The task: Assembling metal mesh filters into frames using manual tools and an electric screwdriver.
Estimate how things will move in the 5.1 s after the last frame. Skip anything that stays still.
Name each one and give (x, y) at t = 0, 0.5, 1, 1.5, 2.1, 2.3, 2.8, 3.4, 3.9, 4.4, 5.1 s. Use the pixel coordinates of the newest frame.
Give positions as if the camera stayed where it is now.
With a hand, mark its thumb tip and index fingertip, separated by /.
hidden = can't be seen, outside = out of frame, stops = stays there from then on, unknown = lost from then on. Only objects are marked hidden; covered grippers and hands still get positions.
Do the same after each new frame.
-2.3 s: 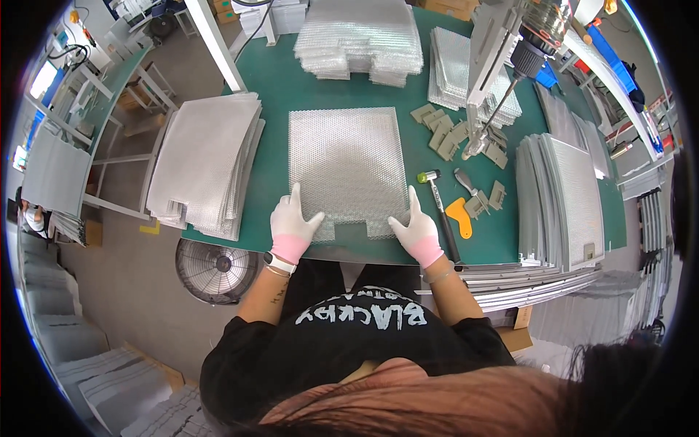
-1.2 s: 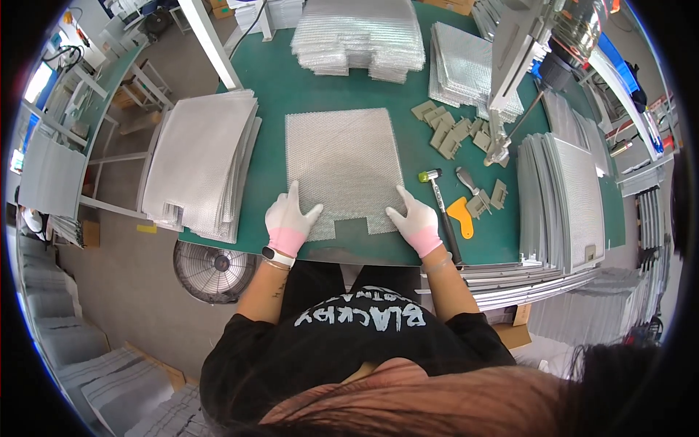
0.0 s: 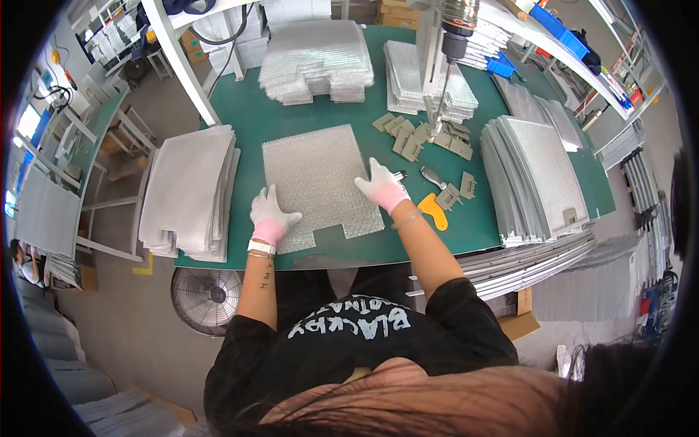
notched metal mesh sheet: (319, 186) (312, 189) (318, 216) (322, 213) (322, 216) (320, 218) (320, 222) (334, 240) (343, 217) (335, 203) (335, 203)
gray-green plastic latch: (412, 149) (406, 154) (400, 160) (334, 277) (334, 284) (334, 280) (339, 276) (368, 288) (345, 260) (333, 239) (333, 239)
aluminum frame strip: hidden hidden hidden hidden hidden hidden hidden hidden (491, 264) (435, 280) (347, 330)
left hand: (296, 215)/(271, 186) (290, 216)/(275, 189) (301, 282)/(300, 283) (308, 273)/(320, 273) (327, 281)/(334, 285) (326, 281)/(334, 281) (342, 259)/(347, 232) (362, 272)/(362, 241) (345, 239)/(355, 213) (358, 301)/(361, 294) (239, 261)/(270, 275)
right hand: (356, 180)/(370, 159) (386, 156)/(394, 142) (409, 179)/(411, 176) (335, 279)/(335, 280) (358, 269)/(353, 273) (356, 270)/(352, 275) (353, 269)/(339, 277) (378, 271)/(371, 273) (364, 290)/(364, 275) (341, 308)/(343, 299) (538, 226)/(529, 228)

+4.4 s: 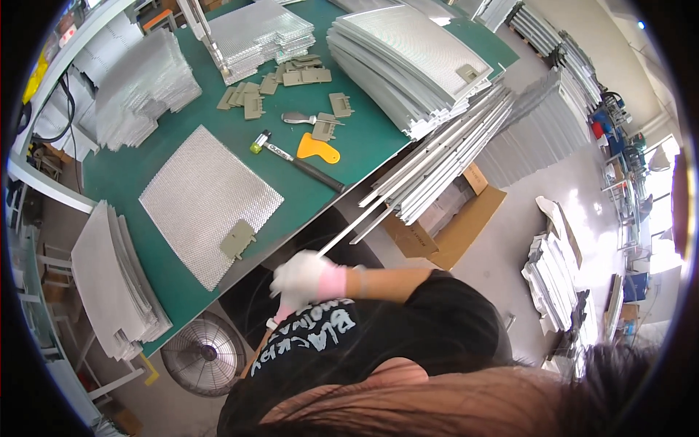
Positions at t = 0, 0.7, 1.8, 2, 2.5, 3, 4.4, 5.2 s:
notched metal mesh sheet: (210, 205) (210, 205) (210, 205) (210, 205) (172, 220) (170, 234) hidden (103, 297)
gray-green plastic latch: (237, 239) (237, 239) (237, 239) (237, 239) (211, 233) (218, 234) (137, 218) (208, 276)
aluminum frame strip: (366, 215) (302, 321) (314, 254) (314, 251) (320, 235) (316, 315) (222, 273) (229, 267)
left hand: (310, 279)/(310, 270) (176, 316)/(210, 310) (238, 208)/(252, 199) (240, 185)/(246, 179) (256, 182)/(265, 177) (172, 260)/(175, 244) (119, 247)/(111, 242) (165, 275)/(150, 260)
right hand: (295, 297)/(292, 286) (438, 102)/(428, 108) (283, 219)/(273, 196) (280, 212)/(270, 192) (270, 185)/(262, 163) (260, 185)/(262, 183) (225, 134)/(224, 123) (253, 167)/(243, 156)

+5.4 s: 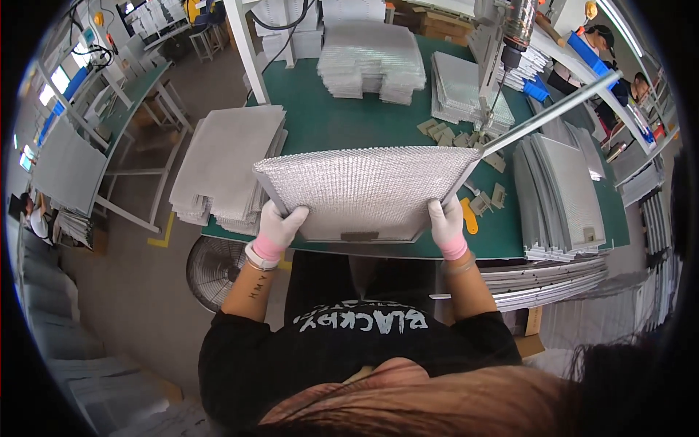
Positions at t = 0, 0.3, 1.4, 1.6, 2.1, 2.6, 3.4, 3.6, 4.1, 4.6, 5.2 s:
notched metal mesh sheet: (364, 194) (367, 231) (380, 208) (374, 206) (377, 274) (374, 298) (371, 253) (371, 278) (372, 280) (363, 252) (369, 192)
gray-green plastic latch: (359, 236) (365, 239) (394, 256) (388, 249) (367, 229) (364, 226) (361, 223) (358, 229) (360, 230) (361, 218) (362, 193)
aluminum frame strip: (359, 241) (497, 205) (366, 248) (364, 247) (365, 229) (392, 237) (359, 223) (357, 233) (359, 233) (359, 230) (359, 227)
left hand: (301, 208)/(301, 189) (316, 253)/(321, 224) (289, 193)/(285, 183) (279, 191)/(277, 182) (271, 316)/(311, 315) (349, 274)/(367, 249) (292, 297)/(312, 295) (313, 263)/(327, 251) (315, 266)/(339, 249) (301, 249)/(317, 231) (296, 207)/(293, 199)
right hand: (430, 201)/(427, 187) (406, 242)/(401, 219) (468, 198)/(460, 168) (442, 191)/(443, 171) (463, 314)/(458, 306) (438, 328)/(439, 314) (459, 302)/(463, 296) (465, 323)/(460, 315) (465, 323)/(464, 313) (462, 268)/(459, 259) (453, 188)/(456, 175)

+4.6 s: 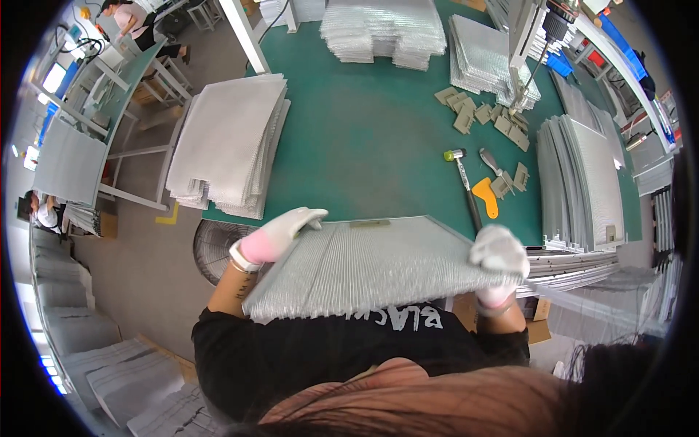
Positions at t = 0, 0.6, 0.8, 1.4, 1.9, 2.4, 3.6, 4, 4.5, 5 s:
notched metal mesh sheet: (371, 265) (379, 199) (374, 193) (367, 209) (336, 216) (339, 209) (350, 212) (379, 182) (342, 148) (357, 137)
gray-green plastic latch: (369, 224) (368, 221) (367, 226) (356, 248) (339, 263) (342, 259) (347, 255) (363, 232) (328, 180) (294, 129)
aluminum frame strip: (369, 220) (368, 226) (367, 231) (343, 175) (316, 162) (324, 149) (322, 169) (380, 129) (337, 120) (367, 102)
green-headed mallet: (467, 189) (467, 189) (467, 189) (467, 189) (467, 189) (467, 189) (467, 189) (467, 189) (485, 191) (634, 210)
left hand: (306, 235)/(323, 215) (292, 205)/(289, 195) (286, 189)/(284, 180) (301, 190)/(299, 173) (299, 167)/(239, 141) (268, 155)/(253, 129) (263, 166)/(253, 157) (271, 148)/(254, 134) (460, 176)/(473, 170) (476, 152)/(485, 110)
right hand: (483, 278)/(480, 264) (480, 179)/(483, 163) (467, 168)/(542, 136) (482, 184)/(448, 166) (423, 184)/(375, 164) (420, 171)/(367, 151) (416, 184)/(359, 169) (504, 170)/(506, 147) (479, 213)/(490, 191) (597, 239)/(625, 194)

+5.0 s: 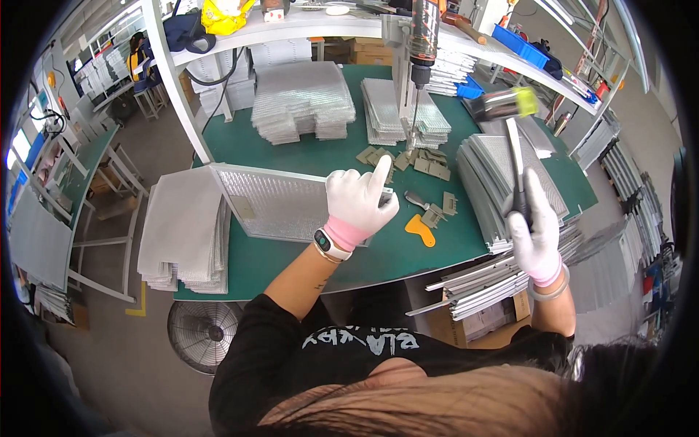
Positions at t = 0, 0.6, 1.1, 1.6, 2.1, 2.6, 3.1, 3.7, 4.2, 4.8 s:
notched metal mesh sheet: (293, 205) (293, 204) (291, 204) (290, 204) (288, 203) (280, 203) (286, 202) (313, 278) (362, 305) (367, 313)
gray-green plastic latch: (244, 206) (244, 204) (243, 206) (243, 204) (244, 202) (248, 197) (249, 199) (282, 237) (365, 285) (362, 298)
aluminum frame strip: (295, 176) (297, 172) (295, 176) (293, 174) (292, 174) (260, 170) (279, 175) (313, 278) (363, 275) (364, 289)
green-headed mallet: (517, 175) (440, 214) (416, 230) (400, 234) stops
orange electric screwdriver with gray feeder: (424, 31) (424, 31) (424, 31) (428, 39) (422, 67) (386, 77) (406, 79) (423, 67) (428, 125) (423, 137)
left hand: (390, 194)/(386, 158) (390, 190)/(387, 157) (395, 196)/(390, 165) (395, 192)/(378, 197) (390, 195)/(380, 194) (387, 205)/(386, 196) (389, 206)/(387, 188) (295, 353)/(298, 348) (352, 281)/(345, 272) (354, 296)/(342, 291)
right hand: (508, 216)/(520, 170) (465, 242)/(457, 205) (427, 247)/(421, 222) (423, 9)/(425, 1) (440, 47)/(410, 34) (411, 73)/(342, 50) (437, 82)/(369, 58) (434, 49)/(415, 49) (438, 110)/(400, 107) (433, 133)/(404, 94)

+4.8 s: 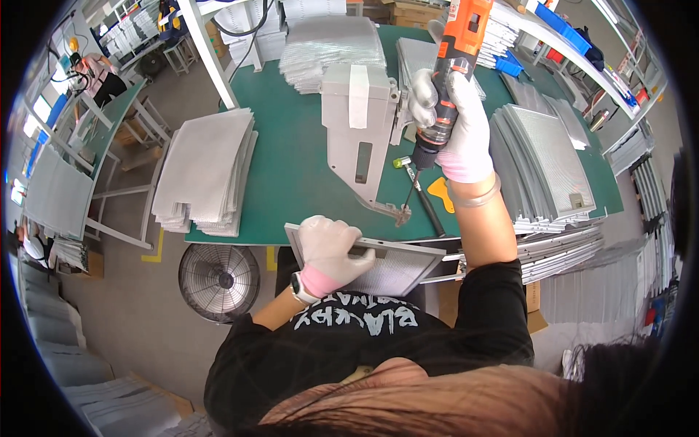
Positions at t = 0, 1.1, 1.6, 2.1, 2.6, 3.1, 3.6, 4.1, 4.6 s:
notched metal mesh sheet: (374, 270) (391, 291) (397, 292) (395, 288) (394, 285) (393, 281) (357, 224) (358, 230) (348, 250)
gray-green plastic latch: (371, 252) hidden hidden hidden hidden hidden (352, 174) (347, 178) (355, 218)
aluminum frame strip: (375, 244) (404, 283) (410, 284) (417, 295) (416, 299) (398, 267) (357, 224) (358, 230) (348, 250)
orange electric screwdriver with gray feeder: (449, 82) (450, 159) (418, 140) (413, 158) (424, 167) (446, 91) (519, 17) (463, 8) (463, 8)
left hand: (364, 249)/(352, 243) (381, 274)/(391, 258) (384, 276)/(395, 257) (390, 280)/(398, 266) (392, 282)/(392, 271) (381, 263)/(383, 242) (340, 174)/(343, 159) (344, 188)/(340, 166) (352, 218)/(339, 203)
right hand: (457, 73)/(429, 36) (454, 172)/(418, 114) (426, 143)/(377, 104) (431, 158)/(367, 121) (445, 184)/(376, 150) (470, 94)/(411, 80) outside (456, 149)/(457, 129) (457, 184)/(461, 169)

